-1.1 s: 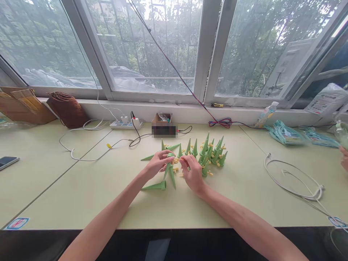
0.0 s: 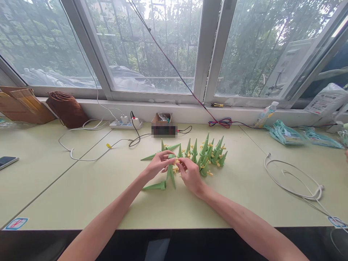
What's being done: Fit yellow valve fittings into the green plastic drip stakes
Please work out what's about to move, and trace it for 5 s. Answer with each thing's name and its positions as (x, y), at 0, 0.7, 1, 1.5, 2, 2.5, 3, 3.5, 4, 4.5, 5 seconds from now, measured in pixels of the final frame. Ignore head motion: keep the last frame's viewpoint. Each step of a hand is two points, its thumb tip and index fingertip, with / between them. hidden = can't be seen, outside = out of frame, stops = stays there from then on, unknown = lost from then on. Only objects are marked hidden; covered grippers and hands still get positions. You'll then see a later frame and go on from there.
yellow valve fitting: (177, 162) (177, 160) (177, 161) (177, 161) (177, 161) (178, 161) (178, 160) (178, 161) (172, 154) (170, 155) (169, 157)
right hand: (178, 163)/(176, 162) (177, 164)/(175, 163) (178, 162)/(177, 168) (178, 163)/(177, 167) (177, 164)/(176, 166) (178, 163)/(177, 169) (179, 163)/(179, 171) (179, 163)/(179, 171) (178, 163)/(180, 171) (179, 167)/(179, 171) (180, 167)/(177, 166)

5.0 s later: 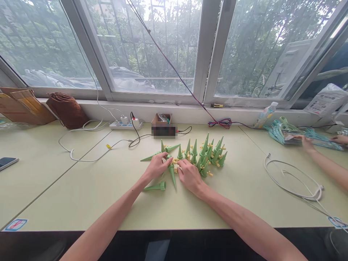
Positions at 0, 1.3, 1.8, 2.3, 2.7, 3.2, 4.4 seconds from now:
green plastic drip stake: (156, 187) (156, 187) (156, 187) (156, 187) (156, 187) (156, 187) (170, 162)
green plastic drip stake: (173, 177) (170, 177) (168, 179) hidden hidden hidden (165, 177)
left hand: (173, 158)/(171, 160) (170, 154)/(169, 158) (169, 154)/(169, 158) (170, 155)/(170, 158) (171, 159)/(173, 159) (166, 158)/(169, 157) (175, 160)/(180, 158)
right hand: (179, 167)/(177, 166) (177, 170)/(175, 169) (167, 177)/(169, 176) (164, 190)/(165, 189) (164, 190)/(164, 189) (164, 190)/(163, 188) (178, 164)/(177, 159)

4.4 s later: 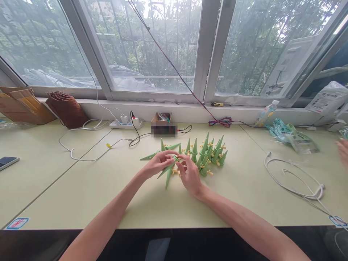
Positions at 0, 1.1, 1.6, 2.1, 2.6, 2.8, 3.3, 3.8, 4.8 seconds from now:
green plastic drip stake: (170, 161) (162, 155) (165, 157) (165, 157) (164, 157) (165, 157) (167, 159) (173, 163) (171, 164)
yellow valve fitting: hidden hidden hidden (174, 163) (175, 163) (175, 162) (180, 159) (183, 159) (177, 160)
left hand: (175, 159)/(180, 157) (163, 145)/(163, 146) (167, 148)/(167, 147) (167, 148)/(167, 148) (166, 147)/(166, 148) (167, 148)/(167, 148) (171, 152)/(170, 151) (174, 156)/(175, 153) (173, 154)/(173, 153)
right hand: (178, 163)/(177, 158) (174, 171)/(170, 162) (173, 172)/(169, 159) (176, 171)/(171, 163) (180, 168)/(172, 166) (177, 166)/(172, 164) (188, 160)/(184, 159) (189, 158)/(186, 157) (182, 161)/(180, 159)

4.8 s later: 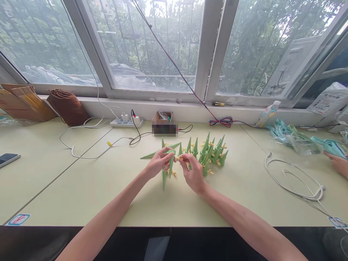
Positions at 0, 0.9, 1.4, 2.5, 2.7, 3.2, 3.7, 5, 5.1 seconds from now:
green plastic drip stake: (172, 163) (174, 166) (176, 168) (192, 200) (192, 200) (191, 199) (190, 196) (186, 186) (186, 187)
yellow valve fitting: (178, 159) (179, 160) (181, 161) (194, 191) (194, 191) (192, 190) (192, 186) stops
left hand: (174, 153)/(173, 153) (176, 157)/(175, 158) (179, 161)/(177, 160) (189, 199)/(186, 207) (189, 200)/(188, 208) (188, 198)/(188, 207) (187, 193)/(190, 198) (178, 184)/(186, 189) (179, 185)/(185, 188)
right hand: (182, 160)/(180, 158) (183, 160)/(181, 160) (184, 160)/(182, 161) (199, 195)/(191, 192) (197, 193)/(193, 194) (193, 188)/(199, 199) (194, 184)/(200, 195) stops

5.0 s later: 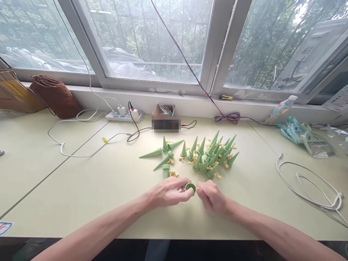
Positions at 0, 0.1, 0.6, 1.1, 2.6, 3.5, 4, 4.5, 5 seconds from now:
green plastic drip stake: (190, 189) (190, 189) (188, 180) (188, 181) (189, 180) (190, 180) (189, 184) (189, 182) (190, 179)
yellow valve fitting: (197, 188) (197, 188) (195, 183) (195, 183) (194, 173) (195, 175) (193, 175) (195, 175) (195, 172)
left hand: (182, 187)/(190, 193) (182, 187)/(189, 191) (186, 185)/(188, 186) (187, 184)/(191, 184) (191, 171)/(189, 171) (193, 175)/(188, 176) (193, 174)/(187, 176) (193, 173)/(189, 172) (193, 171)/(190, 169)
right hand: (198, 189)/(205, 198) (198, 189)/(205, 199) (196, 184)/(201, 192) (197, 182)/(196, 194) (194, 174)/(200, 182) (194, 173)/(197, 183) (193, 177)/(200, 185) (194, 176)/(199, 184) (195, 172)/(196, 181)

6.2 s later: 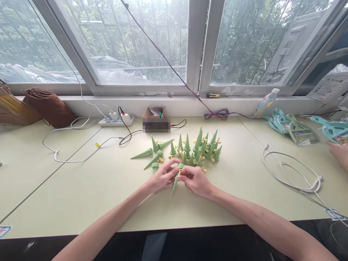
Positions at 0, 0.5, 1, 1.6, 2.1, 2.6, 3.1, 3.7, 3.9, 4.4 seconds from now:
green plastic drip stake: (176, 178) (174, 171) (170, 168) (170, 168) (171, 168) (173, 171) (174, 179) stops
yellow valve fitting: (180, 172) (177, 166) (175, 161) (174, 161) (175, 161) (177, 165) (178, 172) stops
green drip stake with yellow valve: hidden hidden (183, 161) (183, 161) (182, 160) (181, 157) (176, 161) (172, 159) stops
left hand: (180, 168)/(182, 166) (176, 162)/(177, 161) (172, 159)/(173, 157) (172, 158)/(173, 157) (172, 159)/(173, 157) (174, 164)/(175, 162) (175, 169)/(175, 168) (173, 163)/(173, 161) (172, 161)/(172, 162) (171, 160)/(165, 169)
right hand: (177, 177)/(185, 181) (180, 173)/(181, 176) (187, 169)/(188, 165) (190, 169)/(190, 161) (194, 167)/(189, 165) (194, 167)/(189, 165) (191, 166)/(189, 166) (182, 167)/(179, 167) stops

